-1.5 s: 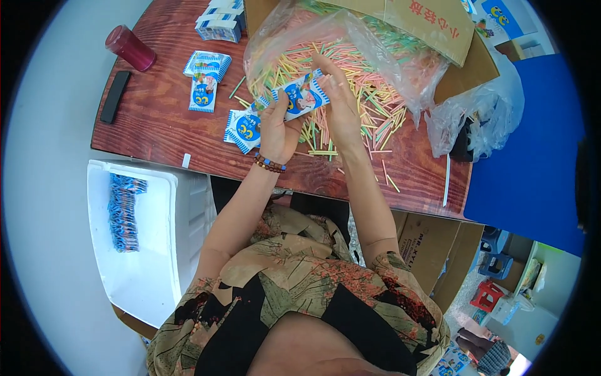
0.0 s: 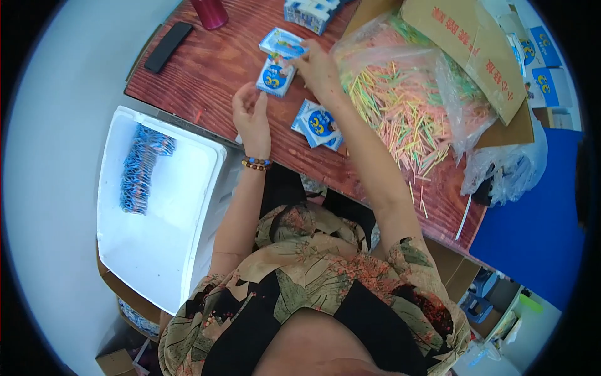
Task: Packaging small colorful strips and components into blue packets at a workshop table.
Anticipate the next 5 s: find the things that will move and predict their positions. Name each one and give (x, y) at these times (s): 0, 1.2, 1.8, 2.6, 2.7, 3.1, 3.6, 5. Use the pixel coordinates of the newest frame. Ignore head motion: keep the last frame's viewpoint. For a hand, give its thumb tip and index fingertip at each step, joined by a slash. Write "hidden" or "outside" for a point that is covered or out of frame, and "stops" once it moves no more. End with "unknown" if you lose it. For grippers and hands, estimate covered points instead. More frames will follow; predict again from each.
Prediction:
blue and white candy packet: (322, 123) (322, 105) (330, 106) (338, 100) (340, 104) (349, 121) (367, 128) (346, 126)
left hand: (259, 96)/(250, 88) (307, 106)/(302, 94) (300, 95)/(296, 91) (319, 90)/(319, 87) (320, 94)/(321, 88) (326, 108)/(330, 105) (328, 113)/(335, 114) (323, 116)/(330, 119)
right hand: (295, 60)/(303, 49) (329, 100)/(334, 81) (349, 94)/(348, 86) (357, 97)/(354, 94) (352, 101)/(349, 101) (359, 115)/(358, 123) (365, 143)/(364, 131) (413, 121)/(412, 115)

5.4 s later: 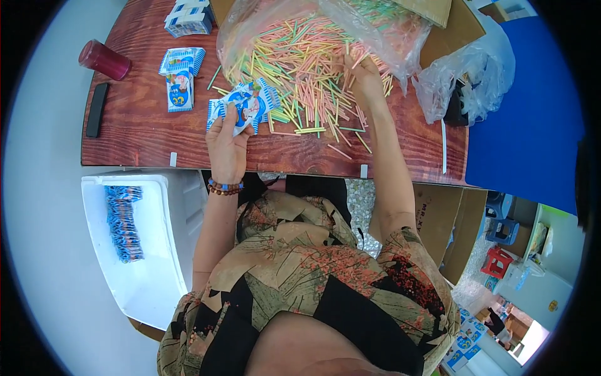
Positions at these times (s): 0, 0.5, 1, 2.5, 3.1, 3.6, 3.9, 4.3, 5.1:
blue and white candy packet: (240, 108) (270, 90) (271, 86) (226, 75) (182, 95) stops
blue and white candy packet: hidden hidden (227, 112) (227, 112) (227, 112) (228, 107) (224, 105) (226, 107) (253, 106)
bunch of colorful candy straws: (355, 60) (351, 49) (325, 66) hidden hidden hidden hidden hidden hidden
left hand: (229, 108)/(237, 107) (248, 92)/(259, 95) (251, 87)/(265, 90) (223, 87)/(226, 72) (185, 115)/(164, 111) (235, 106)/(220, 103) (227, 104)/(215, 103) (230, 100)/(230, 95) (230, 103)/(240, 102)
right hand: (345, 57)/(339, 56) (356, 38)/(342, 36) (333, 51)/(311, 47) (241, 75)/(237, 70) (190, 82)/(201, 81) (272, 81)/(278, 71) (257, 84)/(257, 75) (256, 96)/(261, 96) (288, 95)/(286, 84)

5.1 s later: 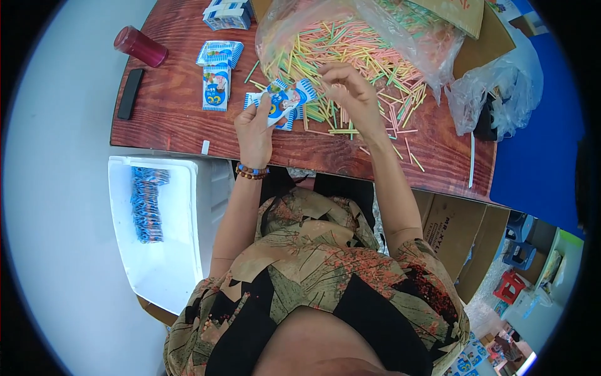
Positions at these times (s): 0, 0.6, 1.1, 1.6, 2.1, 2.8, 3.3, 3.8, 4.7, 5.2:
blue and white candy packet: (289, 102) (273, 103) (275, 104) (275, 105) (314, 43) (305, 45) (314, 70) (306, 72) (307, 67) (263, 60)
bunch of colorful candy straws: hidden hidden hidden (358, 36) (327, 85) (342, 65) (367, 41) (342, 49) hidden hidden
left hand: (266, 98)/(276, 98) (255, 101)/(268, 101) (257, 103)/(269, 106) (258, 103)/(270, 106) (288, 44)/(299, 41) (283, 49)/(291, 45) (291, 71)/(305, 71) (284, 72)/(294, 66) (286, 68)/(300, 61) (253, 70)/(264, 58)
right hand: (323, 94)/(322, 84) (367, 70)/(362, 66) (362, 44)/(360, 34) (363, 38)/(364, 34) (320, 78)/(316, 86) (338, 52)/(324, 59) (376, 31)/(344, 20) (338, 43)/(321, 33) (332, 26)/(308, 21) (302, 17)/(287, 15)

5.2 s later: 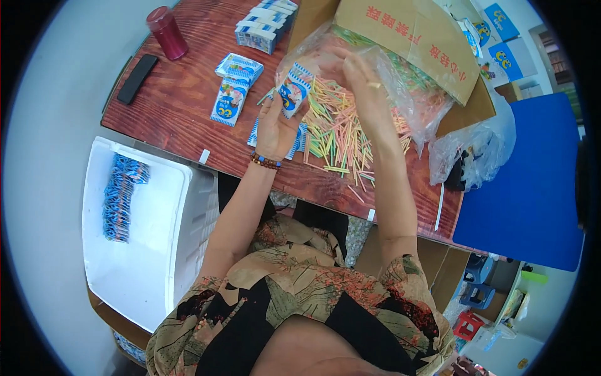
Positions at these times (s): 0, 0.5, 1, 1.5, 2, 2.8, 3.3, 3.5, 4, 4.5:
blue and white candy packet: (294, 89) (280, 89) (241, 111) (228, 105) stops
blue and white candy packet: (273, 135) (273, 135) (273, 135) (273, 135) (278, 135) (281, 123) (301, 159) (302, 161) (298, 165) (299, 158)
left hand: (277, 94)/(289, 86) (250, 102)/(270, 92) (235, 113)/(236, 107) (232, 128)/(219, 113) (274, 135)/(268, 122) (281, 127)/(274, 107) (292, 150)/(291, 143) (295, 152)/(294, 144) (286, 159)/(287, 151) (280, 148)/(288, 150)
right hand: (347, 65)/(328, 57) (299, 75)/(293, 79) (251, 92)/(250, 94) (245, 94)/(247, 94) (352, 119)/(360, 118) (293, 120)/(290, 117) (315, 150)/(312, 148) (317, 152)/(315, 151) (310, 162)/(310, 165) (321, 169)/(320, 161)

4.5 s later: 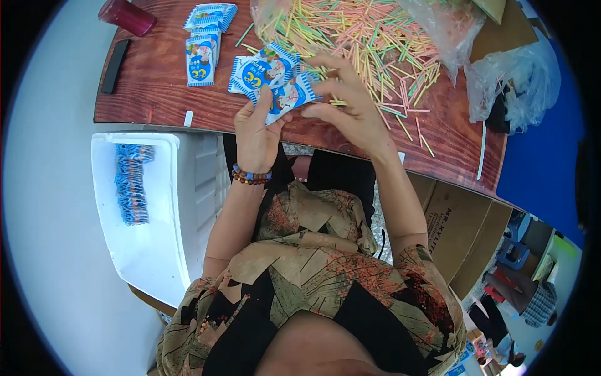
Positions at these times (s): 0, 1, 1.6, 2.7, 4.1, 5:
blue and white candy packet: (287, 97) (288, 101) (288, 102) (304, 85) (307, 55) (259, 45)
bunch of colorful candy straws: hidden hidden (384, 32) (388, 38) (335, 38) hidden
left hand: (263, 90)/(275, 91) (264, 99)/(272, 92) (265, 98)/(272, 91) (276, 84)/(287, 83) (290, 52)/(307, 43) (262, 52)/(263, 41)
right hand: (315, 105)/(314, 95) (355, 68)/(366, 61) (372, 39)/(370, 34) (388, 27)/(380, 21) (361, 25)/(334, 7) (280, 35)/(278, 38)

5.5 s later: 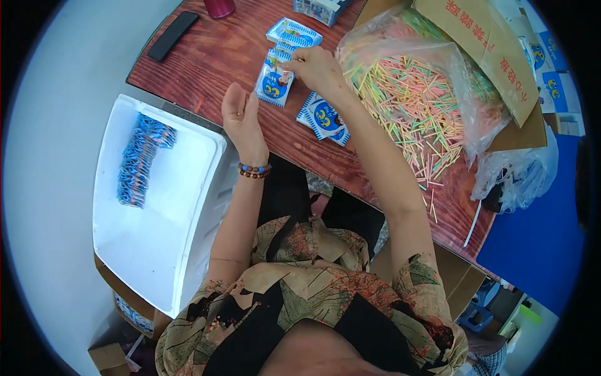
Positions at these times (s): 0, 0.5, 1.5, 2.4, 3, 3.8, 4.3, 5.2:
blue and white candy packet: (328, 116) (330, 111) (335, 103) (353, 139) (348, 144) (348, 142) (365, 125) (376, 121)
bunch of colorful candy straws: hidden hidden hidden hidden hidden (426, 84) (416, 99) (426, 107)
left hand: (254, 96)/(238, 85) (320, 117)/(304, 102) (321, 98)/(320, 91) (328, 122)/(337, 126) (325, 131)/(332, 129) (325, 130)/(335, 129) (340, 119)/(351, 124) (355, 114)/(361, 120)
right hand: (285, 64)/(294, 69) (347, 104)/(355, 100) (352, 100)/(353, 103) (366, 159)/(367, 158) (406, 96)/(408, 78) (421, 87)/(416, 81) (414, 97)/(405, 84) (438, 95)/(432, 95)

